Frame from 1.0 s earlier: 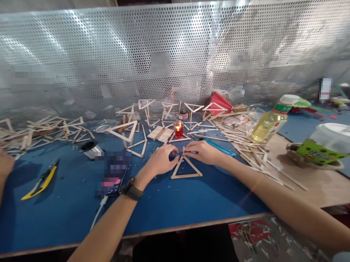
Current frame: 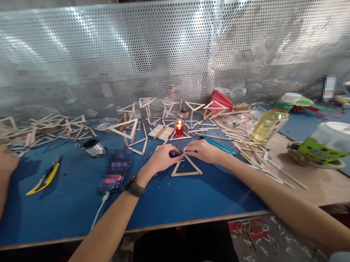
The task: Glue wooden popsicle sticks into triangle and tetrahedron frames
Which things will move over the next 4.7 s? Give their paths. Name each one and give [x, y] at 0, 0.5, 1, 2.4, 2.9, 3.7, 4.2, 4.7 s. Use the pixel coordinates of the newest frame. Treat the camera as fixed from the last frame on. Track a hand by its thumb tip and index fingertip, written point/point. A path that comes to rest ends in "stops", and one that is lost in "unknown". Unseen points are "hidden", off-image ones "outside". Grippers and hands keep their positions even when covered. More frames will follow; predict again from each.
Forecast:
left hand: [184, 156]/[181, 156] [183, 156]/[180, 155] [183, 152]/[188, 149] [132, 158]/[110, 144] [131, 155]/[111, 142] [181, 142]/[186, 142] [182, 150]/[187, 148] [176, 154]/[182, 152]

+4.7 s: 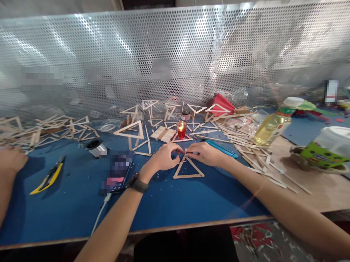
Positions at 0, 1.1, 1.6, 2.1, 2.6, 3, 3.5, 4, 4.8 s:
left hand: [178, 156]/[184, 154] [175, 153]/[183, 154] [171, 148]/[179, 150] [169, 149]/[178, 149] [173, 150]/[180, 152] [182, 164]/[178, 164] [182, 162]/[181, 165] stops

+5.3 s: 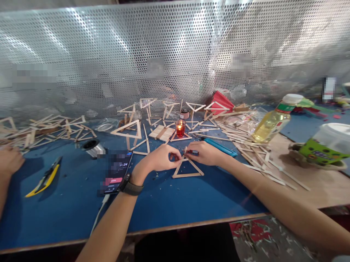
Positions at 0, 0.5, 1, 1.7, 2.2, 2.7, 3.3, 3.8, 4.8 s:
translucent hot glue stick: hidden hidden hidden [198, 139] [198, 139] [200, 138] [200, 139] [196, 125] [184, 116]
right hand: [187, 155]/[185, 156] [187, 155]/[184, 156] [195, 152]/[196, 152] [200, 137]/[200, 140] [200, 134]/[198, 137] [201, 137]/[198, 139] [201, 136]/[202, 139] [199, 120]/[199, 126] [185, 114]/[186, 120]

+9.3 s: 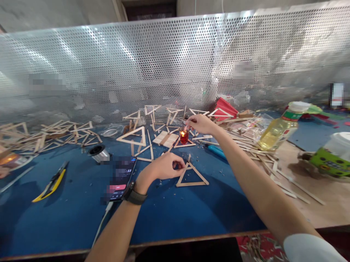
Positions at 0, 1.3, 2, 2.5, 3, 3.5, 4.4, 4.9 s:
translucent hot glue stick: [187, 125] [189, 117] [200, 133] [199, 155] [196, 157] stops
right hand: [187, 122]/[187, 129] [193, 111]/[192, 116] [202, 124]/[205, 131] [199, 150]/[202, 154] [196, 152]/[198, 157] stops

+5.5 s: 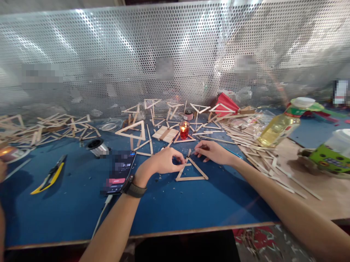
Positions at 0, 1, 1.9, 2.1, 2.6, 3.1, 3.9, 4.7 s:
translucent hot glue stick: [194, 151] [195, 150] [198, 129] [191, 120] [187, 120] stops
right hand: [194, 150]/[196, 152] [196, 148]/[197, 148] [203, 124]/[201, 127] [195, 118]/[191, 119] [190, 117]/[186, 118] [188, 119]/[185, 122] stops

